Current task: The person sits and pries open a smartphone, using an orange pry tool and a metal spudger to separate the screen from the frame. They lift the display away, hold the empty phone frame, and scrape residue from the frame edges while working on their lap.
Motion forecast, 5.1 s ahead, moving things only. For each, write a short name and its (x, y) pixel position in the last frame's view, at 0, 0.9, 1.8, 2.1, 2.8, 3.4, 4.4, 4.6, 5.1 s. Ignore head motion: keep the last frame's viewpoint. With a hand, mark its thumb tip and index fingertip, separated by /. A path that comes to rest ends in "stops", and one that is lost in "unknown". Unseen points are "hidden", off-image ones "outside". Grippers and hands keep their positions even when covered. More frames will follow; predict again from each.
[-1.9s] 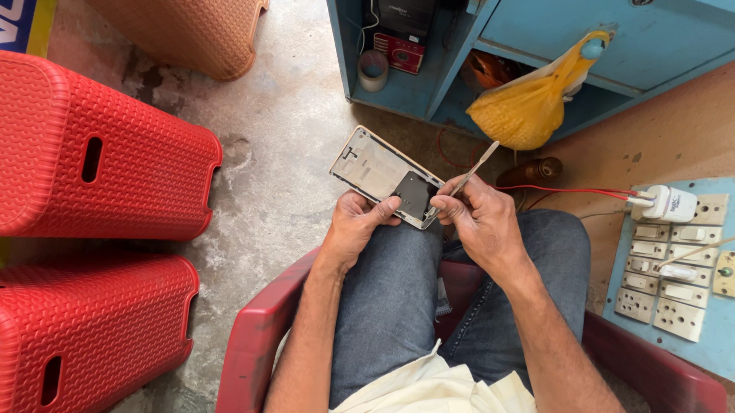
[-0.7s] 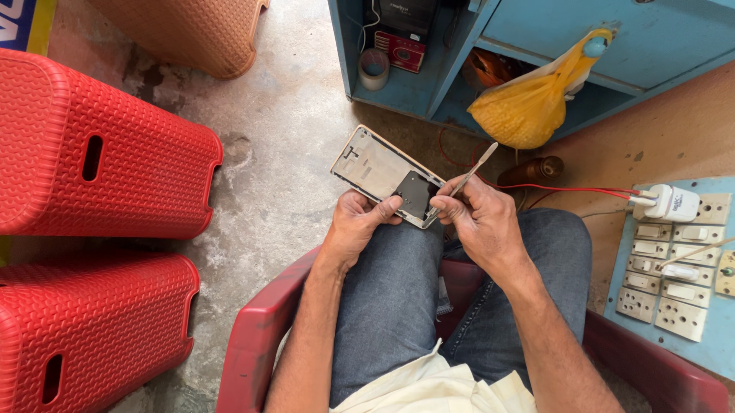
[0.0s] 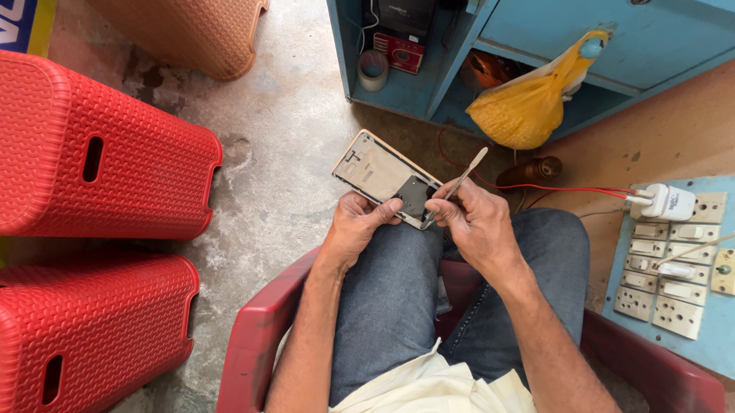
smartphone frame: (388, 179) (396, 176) (400, 168) (395, 166) (393, 176) (398, 178) stops
metal spudger: (457, 185) (459, 213) (454, 266) (479, 240) (509, 218) (500, 209) (489, 205) stops
left hand: (397, 203)/(400, 199) (400, 196)/(399, 194) (403, 187)/(405, 185) (400, 184)/(402, 181) (398, 194)/(400, 190) (403, 204)/(402, 200) stops
right hand: (429, 202)/(436, 199) (431, 221)/(436, 215) (426, 250)/(435, 246) (456, 228)/(463, 227) (470, 224)/(478, 218) (455, 223)/(461, 214) (447, 221)/(448, 219) stops

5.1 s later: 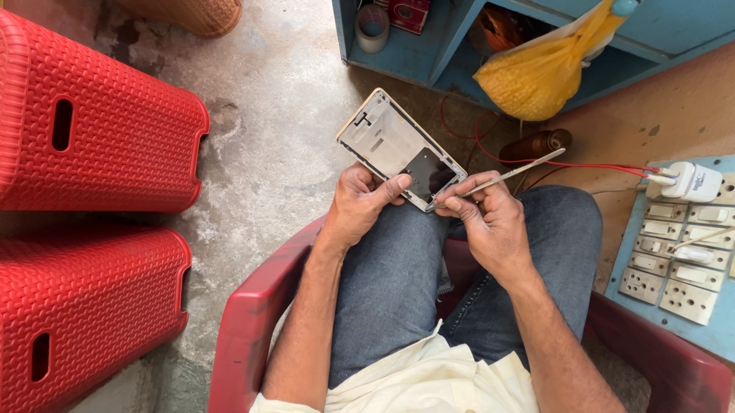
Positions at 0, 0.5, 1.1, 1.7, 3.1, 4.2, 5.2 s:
smartphone frame: (401, 150) (400, 150) (400, 150) (402, 153) (406, 141) (412, 150) (445, 244)
metal spudger: (500, 178) (499, 180) (499, 181) (487, 187) (470, 247) (516, 164) (508, 161)
left hand: (406, 178)/(403, 173) (404, 178)/(403, 174) (404, 178)/(404, 173) (406, 180)/(403, 177) (409, 159)/(412, 154) (418, 169)/(419, 163) (458, 206)/(458, 183)
right hand: (453, 196)/(455, 192) (452, 195)/(454, 193) (451, 196)/(454, 193) (445, 200)/(449, 200) (437, 218)/(444, 221) (493, 193)/(482, 183) (492, 207)/(484, 197)

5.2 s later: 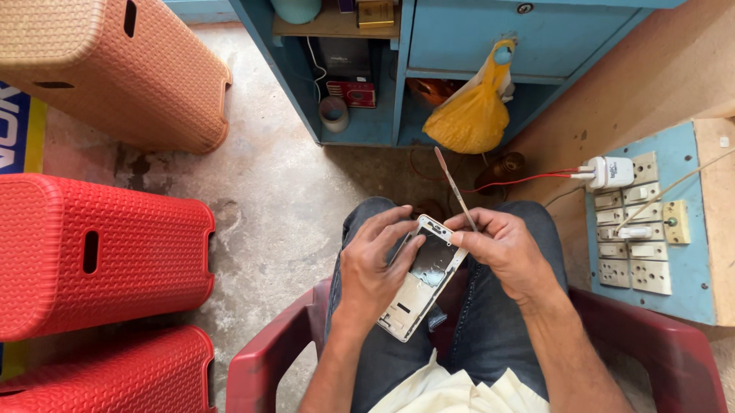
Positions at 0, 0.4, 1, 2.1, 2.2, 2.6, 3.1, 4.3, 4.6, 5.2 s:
smartphone frame: (421, 279) (425, 276) (429, 280) (416, 278) (415, 278) (423, 280) (430, 280) (437, 259) (409, 273) (427, 270)
metal spudger: (457, 193) (453, 200) (451, 199) (456, 197) (455, 197) (453, 200) (450, 198) (448, 205) (461, 191) (451, 201)
left hand: (420, 243)/(412, 223) (422, 232)/(418, 224) (427, 247)/(421, 241) (390, 229)/(391, 231) (383, 228)/(379, 225) (420, 238)/(413, 227) (433, 241)/(427, 235) (428, 244)/(420, 218) (336, 227)/(332, 201) (427, 236)/(420, 224)
right hand: (456, 236)/(449, 228) (452, 243)/(443, 232) (447, 239)/(439, 228) (450, 237)/(440, 226) (450, 236)/(440, 227) (449, 240)/(439, 229) (445, 237)/(437, 225) (440, 240)/(435, 227) (451, 231)/(442, 221) (441, 238)/(437, 225)

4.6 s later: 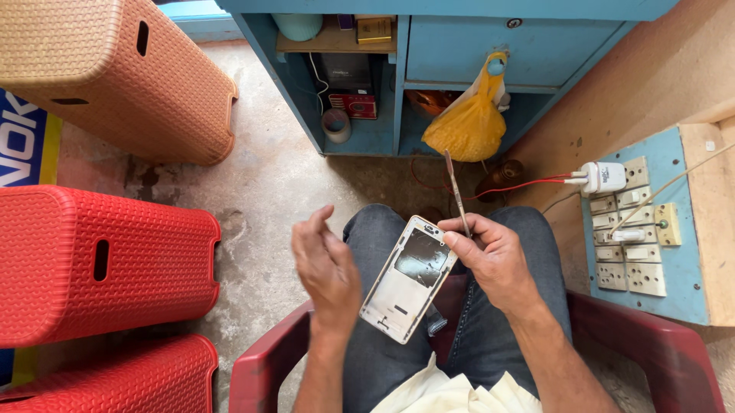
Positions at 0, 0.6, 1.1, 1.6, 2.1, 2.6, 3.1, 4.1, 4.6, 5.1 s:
smartphone frame: (409, 279) (426, 275) (430, 280) (410, 285) (430, 279) (434, 273) (434, 279) (430, 280) (471, 274) (454, 258)
metal spudger: (458, 197) (449, 208) (445, 217) (457, 198) (465, 203) (517, 195) (516, 229) (526, 234) (578, 201) (571, 193)
left hand: (338, 234)/(333, 209) (425, 242)/(418, 230) (425, 233)/(420, 227) (336, 213)/(343, 220) (430, 246)/(430, 238) (425, 243)/(425, 222) (433, 251)/(430, 225) (428, 253)/(425, 225) (459, 275)/(459, 234) (450, 254)/(444, 213)
right hand: (449, 237)/(441, 227) (440, 243)/(435, 231) (441, 246)/(437, 234) (452, 239)/(442, 229) (454, 228)/(455, 223) (494, 213)/(473, 215) (461, 234)/(458, 223) (471, 231)/(470, 221) (549, 199)/(541, 186) (558, 196)/(548, 187)

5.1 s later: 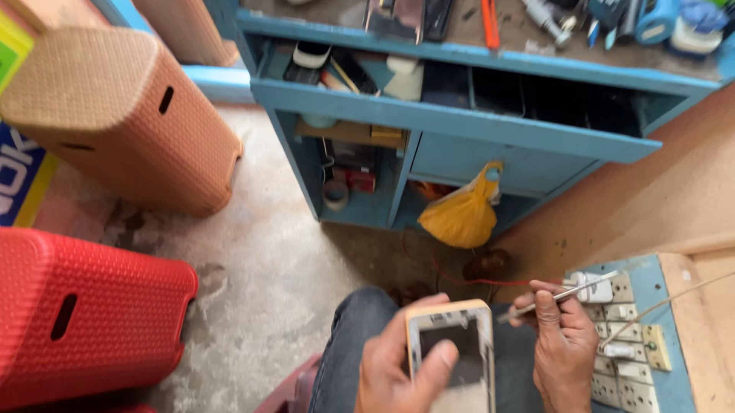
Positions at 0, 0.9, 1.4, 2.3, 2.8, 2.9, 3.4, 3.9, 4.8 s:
smartphone frame: (452, 361) (442, 386) (442, 388) (436, 386) (434, 384) (435, 389) outside (438, 384) (422, 365)
metal spudger: (558, 297) (557, 345) (549, 343) (542, 347) (569, 344) (588, 344) (612, 334) (565, 352) (536, 323)
left hand: (450, 358)/(444, 311) (448, 359)/(440, 311) (451, 360)/(442, 311) (442, 354)/(432, 305) (439, 350)/(428, 303) (442, 357)/(432, 304) outside/(483, 362) (441, 360)/(432, 310) (418, 327)/(414, 299)
right hand: (546, 298)/(536, 287) (501, 343)/(506, 330) (496, 342)/(501, 329) (478, 339)/(486, 328) (509, 335)/(515, 327) (533, 334)/(539, 327) (582, 322)/(575, 323) (539, 348)/(542, 337) (514, 317)/(507, 318)

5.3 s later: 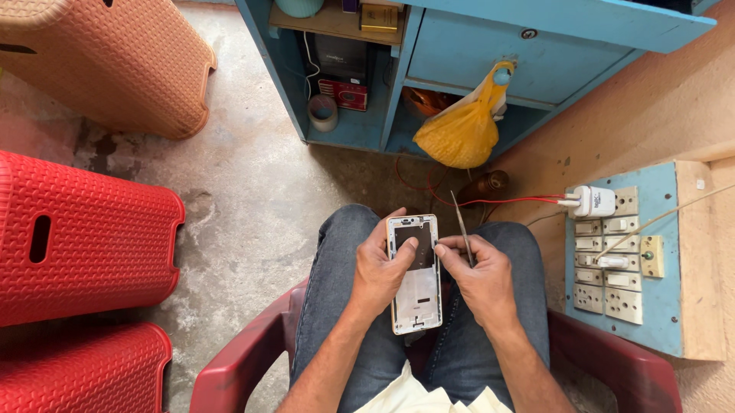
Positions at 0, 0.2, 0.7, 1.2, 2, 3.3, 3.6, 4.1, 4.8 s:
smartphone frame: (415, 274) (416, 273) (423, 271) (421, 265) (405, 254) stops
metal spudger: (463, 229) (457, 226) (457, 222) (457, 223) (453, 240) (492, 226) (430, 231) (418, 232) (465, 210)
left hand: (414, 240)/(405, 212) (418, 244)/(409, 211) (425, 248)/(413, 210) (423, 243)/(412, 213) (403, 224)/(392, 200) (397, 215)/(394, 193) stops
right hand: (441, 249)/(441, 245) (444, 245)/(446, 245) (448, 244)/(445, 253) (447, 249)/(444, 258) (442, 269)/(440, 275) (465, 247)/(462, 239) (428, 242)/(428, 224) (427, 247)/(433, 237) (461, 230)/(454, 219)

